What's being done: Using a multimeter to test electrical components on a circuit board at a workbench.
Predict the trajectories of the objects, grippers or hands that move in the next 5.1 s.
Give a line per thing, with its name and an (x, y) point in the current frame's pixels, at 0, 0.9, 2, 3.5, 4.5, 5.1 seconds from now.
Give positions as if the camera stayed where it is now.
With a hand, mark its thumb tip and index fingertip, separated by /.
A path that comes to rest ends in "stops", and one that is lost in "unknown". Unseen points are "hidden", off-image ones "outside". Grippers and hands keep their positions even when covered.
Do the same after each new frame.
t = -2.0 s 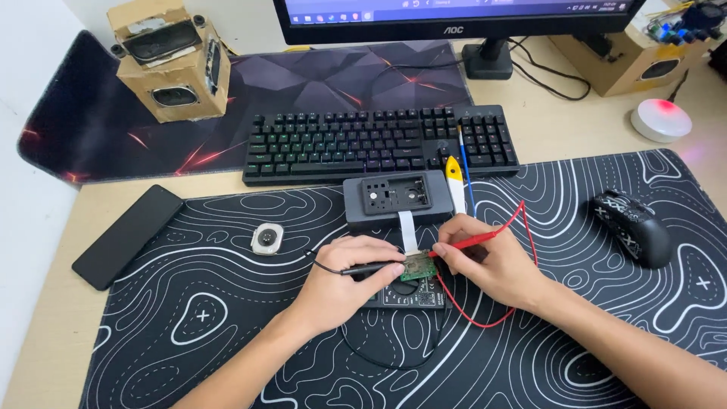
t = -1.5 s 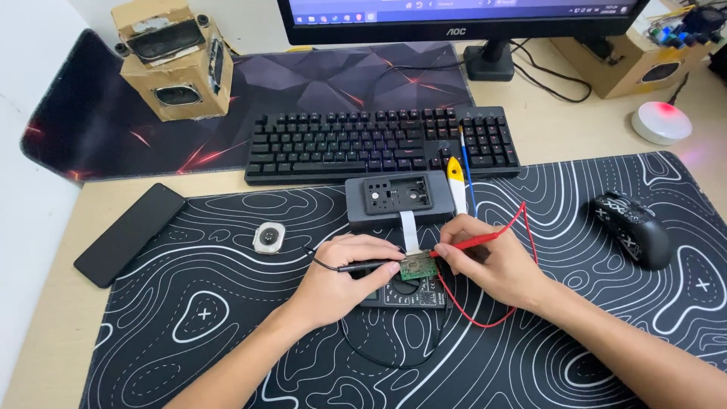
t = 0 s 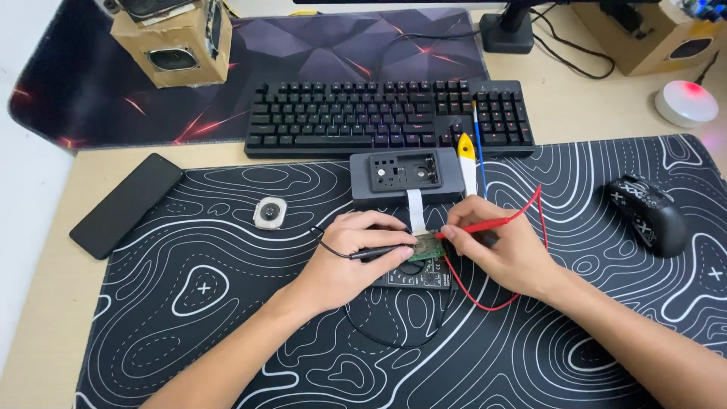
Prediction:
red multimeter probe: (475, 227) (473, 237) (470, 243) (469, 243) (470, 245) (475, 235)
right hand: (449, 228)/(446, 227) (447, 236)/(446, 237) (441, 243)/(442, 244) (440, 244)/(442, 243) (442, 244)/(442, 246) (448, 235)/(447, 235)

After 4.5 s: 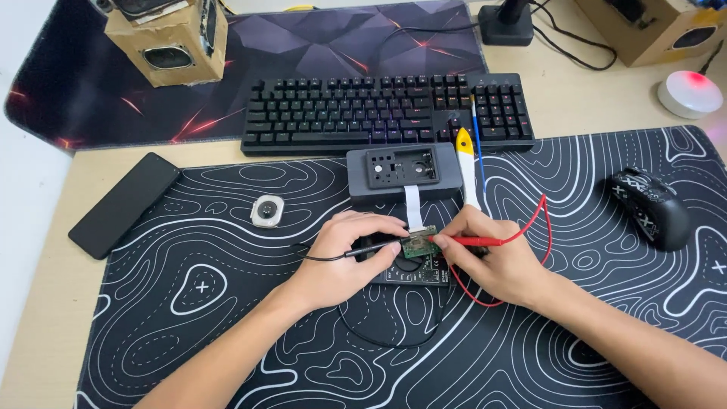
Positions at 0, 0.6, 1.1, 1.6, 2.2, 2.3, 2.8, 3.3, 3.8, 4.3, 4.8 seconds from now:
right hand: (440, 241)/(440, 242) (446, 231)/(445, 231) (431, 253)/(425, 224) (426, 256)/(420, 224) (449, 241)/(438, 233) (447, 242)/(438, 234) (445, 241)/(442, 239) (446, 238)/(443, 237) stops

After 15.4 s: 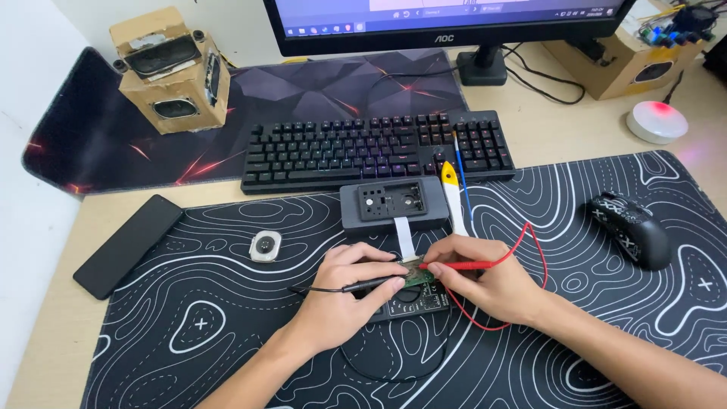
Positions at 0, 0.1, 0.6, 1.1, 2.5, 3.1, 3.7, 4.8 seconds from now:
right hand: (434, 270)/(426, 264) (434, 269)/(426, 265) (434, 269)/(428, 265) (434, 261)/(425, 256) (439, 262)/(433, 252) (433, 268)/(422, 256) (436, 272)/(423, 258) (426, 292)/(420, 254)

